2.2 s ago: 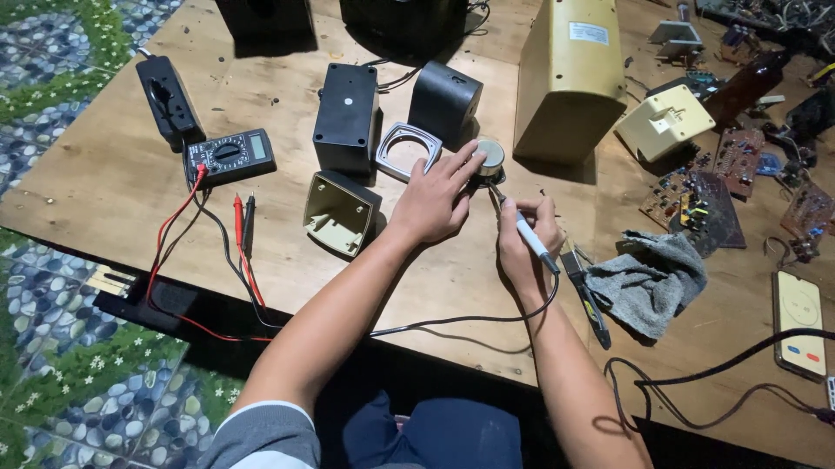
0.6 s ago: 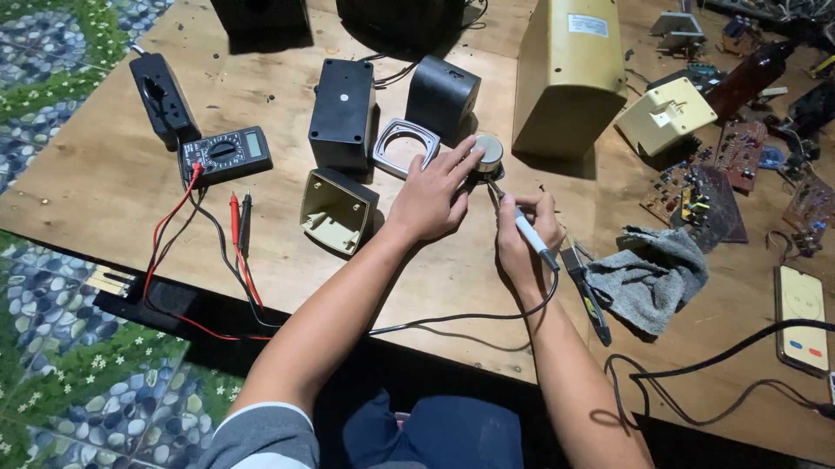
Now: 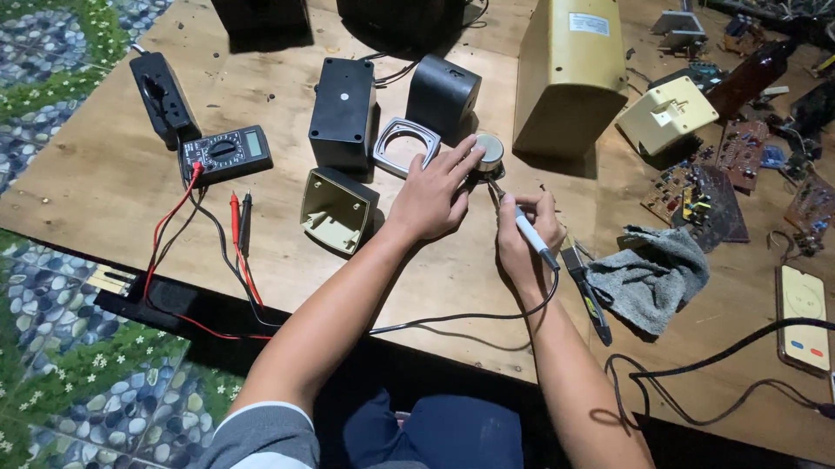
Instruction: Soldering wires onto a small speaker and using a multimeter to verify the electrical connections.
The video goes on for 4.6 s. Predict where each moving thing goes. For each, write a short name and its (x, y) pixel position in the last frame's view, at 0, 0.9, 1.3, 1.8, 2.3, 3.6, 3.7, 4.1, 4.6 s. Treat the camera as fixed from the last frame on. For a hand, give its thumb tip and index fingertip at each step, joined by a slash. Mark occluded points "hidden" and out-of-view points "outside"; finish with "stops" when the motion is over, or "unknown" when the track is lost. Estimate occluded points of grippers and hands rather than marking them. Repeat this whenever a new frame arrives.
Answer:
left hand: (462, 195)/(482, 149) (462, 196)/(482, 149) (463, 196)/(482, 150) (463, 196)/(482, 149) (463, 196)/(482, 149) (462, 198)/(482, 151) (462, 198)/(481, 151) (462, 198)/(481, 151) (457, 212)/(469, 159)

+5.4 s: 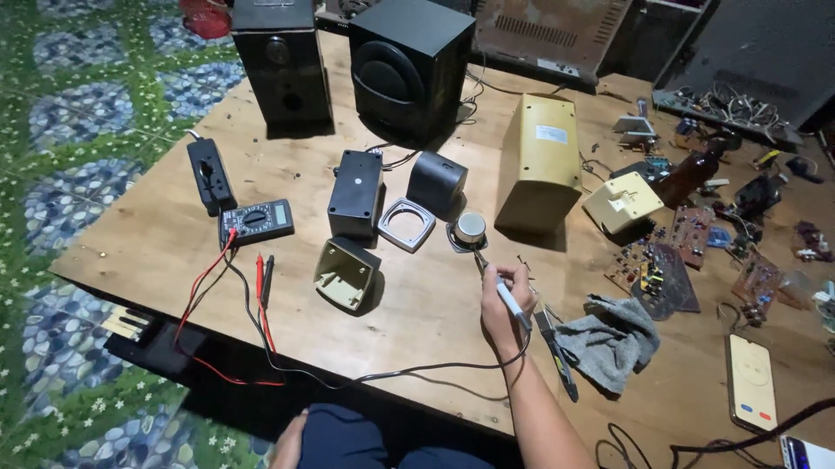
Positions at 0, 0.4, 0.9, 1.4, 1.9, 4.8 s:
soldering iron with white-blue handle: (505, 294) (505, 294) (508, 296) (507, 295) (505, 294) (522, 291)
left hand: (297, 401)/(311, 407) (321, 434)/(309, 435) (348, 459)/(313, 444) (347, 451)/(309, 440) (348, 443)/(307, 446) unknown

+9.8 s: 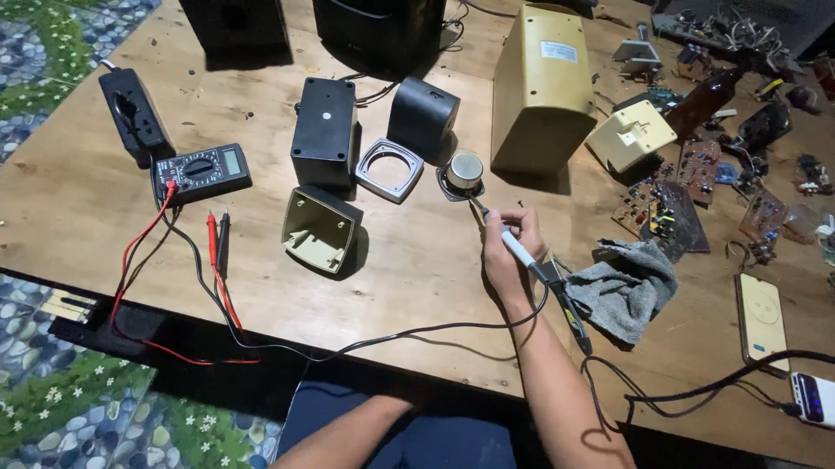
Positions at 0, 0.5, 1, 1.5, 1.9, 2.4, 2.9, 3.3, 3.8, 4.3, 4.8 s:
left hand: outside (427, 428)/(436, 413) (489, 324)/(482, 314) (441, 192)/(461, 160) (435, 202)/(460, 161) (435, 195)/(459, 158) (444, 196)/(459, 161) (445, 196)/(458, 160) (435, 199)/(453, 158) stops

